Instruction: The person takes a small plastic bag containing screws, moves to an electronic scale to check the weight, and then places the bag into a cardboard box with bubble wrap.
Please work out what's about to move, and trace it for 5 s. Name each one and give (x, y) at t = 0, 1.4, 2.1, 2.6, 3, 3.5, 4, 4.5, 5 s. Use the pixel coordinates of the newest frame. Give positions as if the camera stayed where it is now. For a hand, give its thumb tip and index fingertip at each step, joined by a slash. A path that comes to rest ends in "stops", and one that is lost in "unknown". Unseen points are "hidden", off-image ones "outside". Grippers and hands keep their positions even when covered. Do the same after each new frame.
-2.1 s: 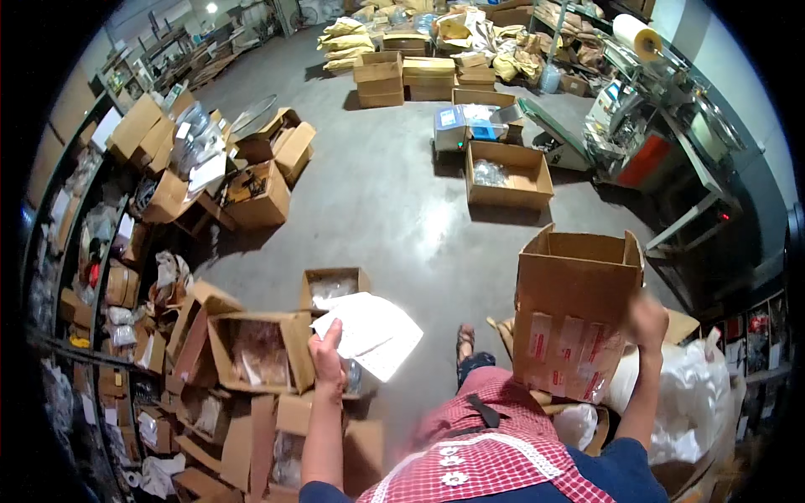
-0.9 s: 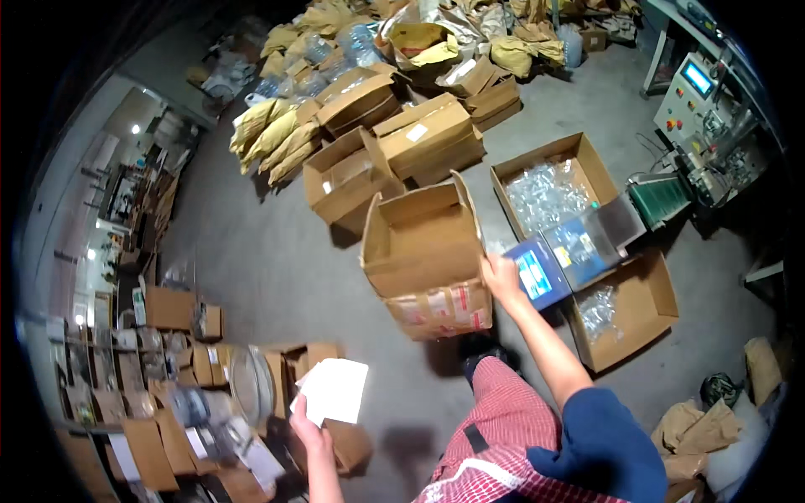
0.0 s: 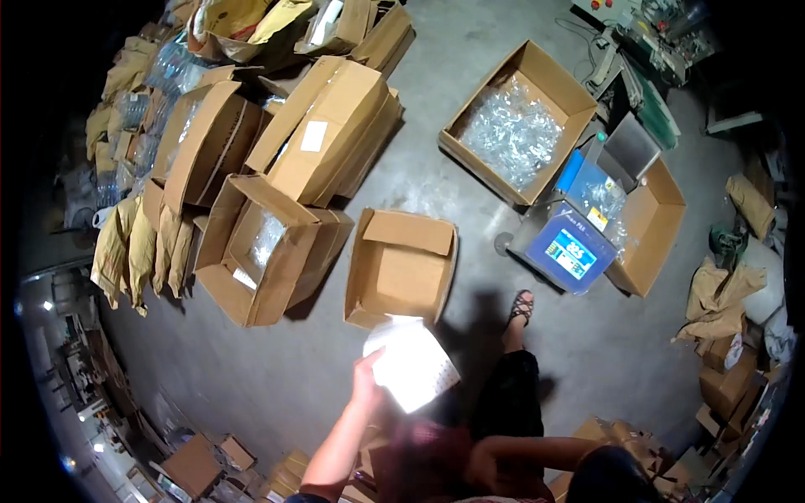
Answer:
white paper label sheets: (413, 365) (509, 265) (549, 286) (558, 253) (568, 247) (558, 253) (559, 243) (543, 252) (545, 260)
left hand: (384, 350)/(393, 346) (496, 259)/(495, 254) (541, 295)/(537, 291) (551, 245)/(554, 243) (574, 241)/(570, 213) (559, 235)/(555, 229) (559, 236)/(556, 232) (547, 232)/(542, 230) (548, 240)/(544, 237)
right hand: (455, 431)/(456, 425) (438, 474)/(428, 470) (582, 279)/(581, 261) (566, 260)/(563, 234) (580, 242)/(579, 228) (579, 244)/(576, 230) (572, 242)/(574, 235) (615, 214)/(616, 212) (622, 207)/(621, 179)

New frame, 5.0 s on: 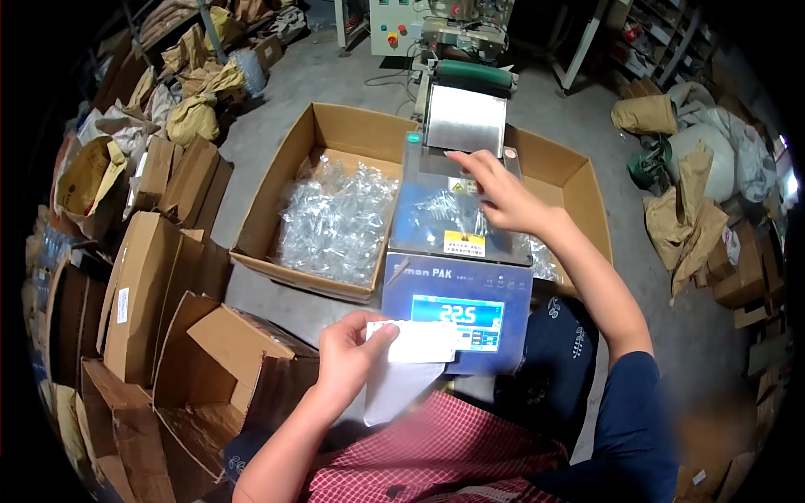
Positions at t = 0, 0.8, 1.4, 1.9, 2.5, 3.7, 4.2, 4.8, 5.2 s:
white paper label sheets: (407, 362) (486, 373) (493, 389) (508, 410) (461, 391) (466, 399) (461, 394) (412, 353) (405, 366)
small clear bag of screws: hidden (484, 321) (495, 334) (385, 303) (231, 396) stops
small clear bag of screws: hidden hidden hidden hidden (469, 203) (497, 230) (487, 225) (193, 378) hidden
left hand: (394, 329)/(390, 328) (465, 356)/(465, 349) (471, 373)/(471, 371) (484, 397)/(479, 391) (435, 382)/(436, 374) (439, 388)/(439, 384) (436, 385)/(434, 382) (395, 334)/(398, 331) (402, 333)/(400, 335)
right hand: (491, 203)/(455, 162) (492, 316)/(483, 269) (503, 311)/(489, 280) (383, 322)/(339, 275) (490, 175)/(490, 181) (512, 222)/(517, 225) (500, 222)/(509, 215) (407, 306)/(395, 287) (430, 338)/(418, 326)

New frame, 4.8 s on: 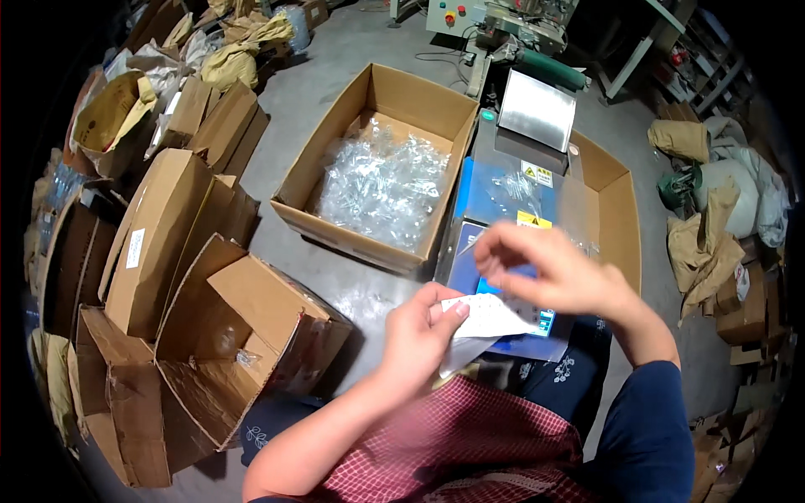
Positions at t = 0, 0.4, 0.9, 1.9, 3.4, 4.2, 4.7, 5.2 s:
white paper label sheets: (482, 327) (470, 341) (482, 328) (488, 323) (500, 336) (510, 340) (519, 369) (472, 375)
small clear bag of screws: (516, 192) (516, 192) (519, 191) (509, 188) (509, 188) (506, 191) (256, 307) (263, 354)
left hand: (468, 306)/(467, 303) (472, 306)/(467, 308) (461, 302)/(457, 305) (467, 304)/(465, 303) (480, 318)/(478, 316) (491, 326)/(486, 324) (506, 355)/(500, 347) (467, 370)/(459, 366)
right hand: (497, 277)/(487, 255) (499, 313)/(491, 300) (539, 182)/(534, 182) (585, 185)/(596, 153) (566, 212)/(567, 212) (522, 190)/(527, 187) (322, 252)/(299, 216) (522, 186)/(517, 170)

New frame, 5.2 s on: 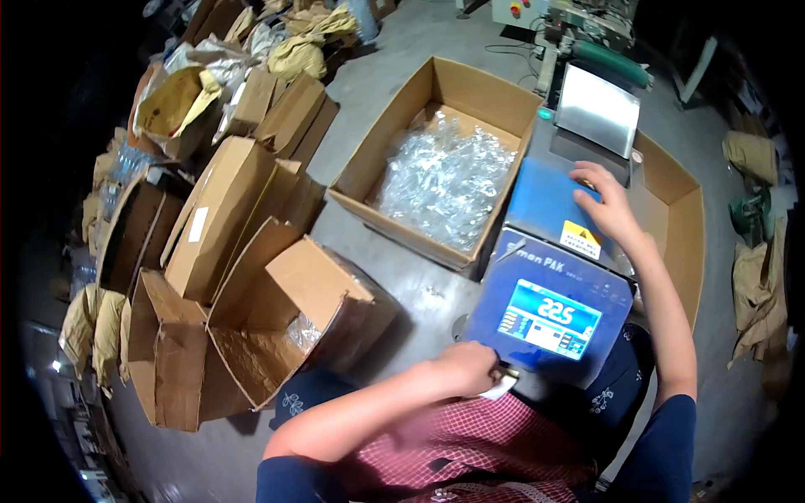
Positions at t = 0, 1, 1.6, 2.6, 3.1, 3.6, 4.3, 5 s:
brown cardboard box with red-printed tape: (296, 312) (316, 282) (313, 282) (304, 250) stops
small clear bag of screws: hidden hidden hidden (419, 165) (339, 214) (353, 281) stops
small clear bag of screws: hidden hidden hidden hidden hidden hidden (321, 199) (353, 225)
small clear bag of screws: hidden hidden hidden hidden hidden hidden (480, 184) (439, 160)
left hand: (494, 378)/(489, 372) (284, 294)/(267, 297) (289, 215)/(294, 220) (413, 125)/(428, 121) (316, 151)/(323, 155) (356, 140)/(368, 131) (307, 160)/(324, 161) (366, 170)/(371, 167)
right hand: (576, 195)/(573, 176) (556, 191)/(559, 161) (591, 205)/(589, 171) (554, 144)/(545, 132) (458, 147)/(452, 138) (461, 165)/(466, 159) (483, 181)/(479, 177) (447, 155)/(434, 155)

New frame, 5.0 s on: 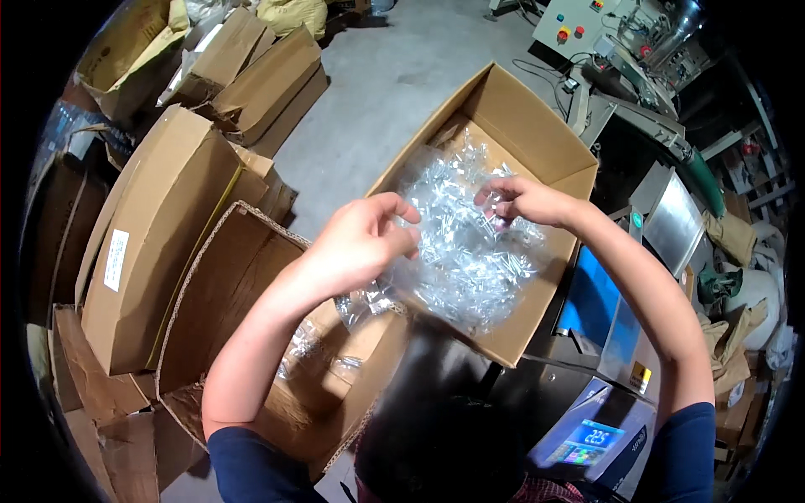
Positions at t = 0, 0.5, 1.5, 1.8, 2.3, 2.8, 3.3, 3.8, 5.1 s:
small clear bag of screws: (365, 299) (366, 303) (318, 329) hidden hidden hidden hidden hidden hidden
small clear bag of screws: (497, 224) (447, 255) (322, 400) (322, 400) (322, 400) hidden hidden hidden hidden
small clear bag of screws: hidden hidden hidden hidden (455, 261) (382, 278) (353, 368) stops
small clear bag of screws: hidden hidden hidden hidden hidden hidden hidden (532, 209) (591, 217)
left hand: (416, 235)/(417, 224) (423, 230)/(421, 233) (452, 239)/(451, 190) (424, 226)/(449, 207) (465, 235)/(435, 210) (380, 271)/(368, 271) (329, 260)/(338, 248) (473, 187)/(489, 182) (505, 245)/(515, 232)
right hand: (500, 213)/(480, 205) (485, 248)/(446, 216) (487, 233)/(477, 231) (483, 256)/(485, 244) (486, 258)/(484, 250) (503, 226)/(495, 211) (504, 220)/(501, 225) (557, 210)/(544, 206) (564, 253)/(534, 226)

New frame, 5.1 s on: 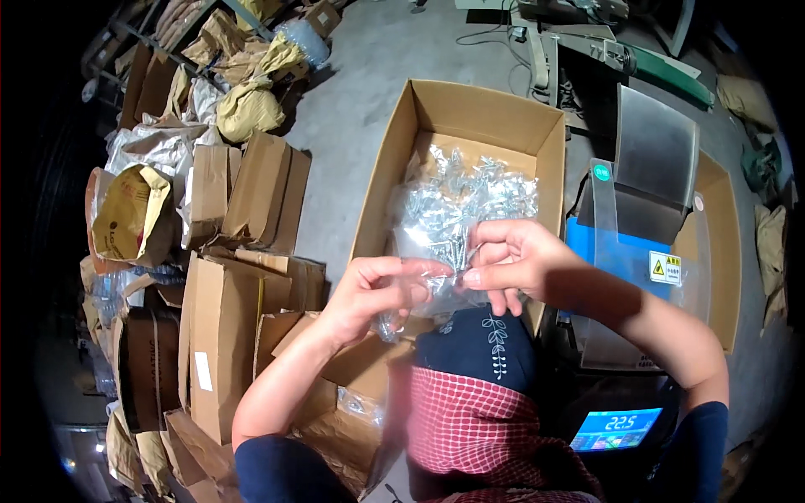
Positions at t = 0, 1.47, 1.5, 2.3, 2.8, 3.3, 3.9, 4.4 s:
small clear bag of screws: (443, 267) (675, 306) stops
small clear bag of screws: hidden (507, 239) (522, 243) (644, 289) (699, 302) hidden hidden hidden
small clear bag of screws: hidden hidden hidden hidden hidden (438, 219) (465, 199) (652, 295)
left hand: (420, 295)/(439, 272) (480, 214)/(501, 220) (490, 218)/(513, 225) (453, 277)/(452, 259) (431, 282)/(432, 242) (418, 247)/(428, 222) (451, 195)/(461, 176) (637, 321)/(640, 304)
right hand: (472, 284)/(457, 257) (563, 245)/(553, 219) (555, 247)/(547, 224) (639, 336)/(650, 292) (720, 293)/(725, 275) (563, 463)/(563, 461) (535, 450)/(537, 447) (612, 452)/(618, 448)

